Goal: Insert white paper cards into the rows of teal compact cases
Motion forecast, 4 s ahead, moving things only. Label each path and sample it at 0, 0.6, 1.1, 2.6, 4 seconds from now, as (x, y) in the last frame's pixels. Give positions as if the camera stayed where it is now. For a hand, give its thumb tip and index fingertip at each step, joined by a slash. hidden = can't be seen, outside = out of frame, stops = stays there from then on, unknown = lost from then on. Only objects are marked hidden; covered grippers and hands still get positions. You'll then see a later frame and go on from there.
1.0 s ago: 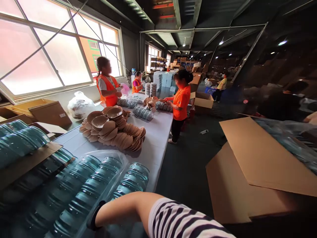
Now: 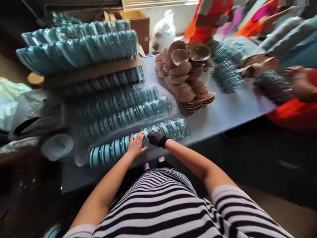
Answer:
left hand: (145, 148)/(145, 136) (149, 146)/(147, 134) (155, 142)/(152, 131) (161, 141)/(158, 131) (169, 138)/(168, 128)

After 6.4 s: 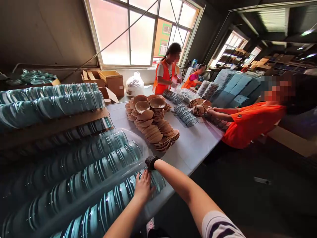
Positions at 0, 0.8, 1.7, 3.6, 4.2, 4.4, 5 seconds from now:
stack of white Sbeauty paper cards: hidden outside outside (104, 193) (153, 167) (151, 161) (151, 157)
left hand: (152, 184)/(151, 171) (154, 185)/(150, 172) outside (108, 196)/(109, 195) (155, 171)/(153, 169) (151, 165)/(148, 162) (151, 160)/(149, 157)

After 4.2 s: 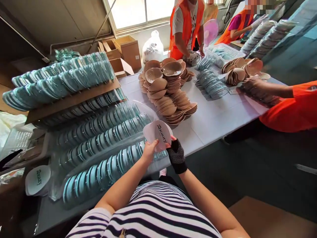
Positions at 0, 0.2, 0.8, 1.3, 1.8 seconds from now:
stack of white Sbeauty paper cards: (157, 135) (157, 130) (160, 127) stops
left hand: (160, 139)/(159, 137) (158, 134)/(156, 131) (160, 130)/(159, 127) stops
right hand: (167, 142)/(166, 136) (191, 139)/(190, 138) (170, 151)/(172, 151) (168, 149)/(166, 148) (162, 141)/(157, 144)

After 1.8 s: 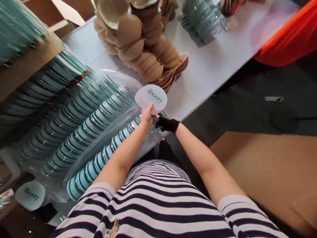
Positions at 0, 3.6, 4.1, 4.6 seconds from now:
stack of white Sbeauty paper cards: (151, 99) (165, 143) (161, 137) (124, 130)
left hand: (152, 103)/(150, 99) (163, 150)/(166, 139) (159, 145)/(162, 134) (127, 134)/(125, 131)

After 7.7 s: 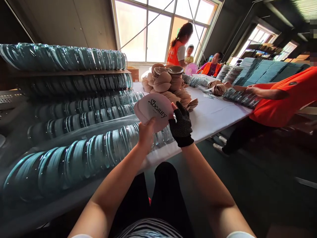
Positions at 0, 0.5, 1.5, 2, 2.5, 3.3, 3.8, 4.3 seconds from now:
stack of white Sbeauty paper cards: (154, 111) (144, 107) (146, 109) (145, 109) (146, 109) (147, 110) (147, 110) (148, 117)
white Sbeauty paper card: hidden (181, 131) (162, 133) hidden hidden hidden hidden hidden
left hand: (156, 117)/(152, 114) (144, 110)/(140, 106) (146, 112)/(142, 109) (146, 113)/(142, 108) (147, 113)/(143, 108) (149, 114)/(146, 109) (149, 113)/(145, 109) (150, 122)/(146, 118)
right hand: (171, 115)/(170, 104) (192, 136)/(190, 136) (165, 128)/(166, 129) (160, 136)/(159, 136) (154, 127)/(159, 134) (158, 143)/(162, 144) (159, 142)/(159, 146) unknown

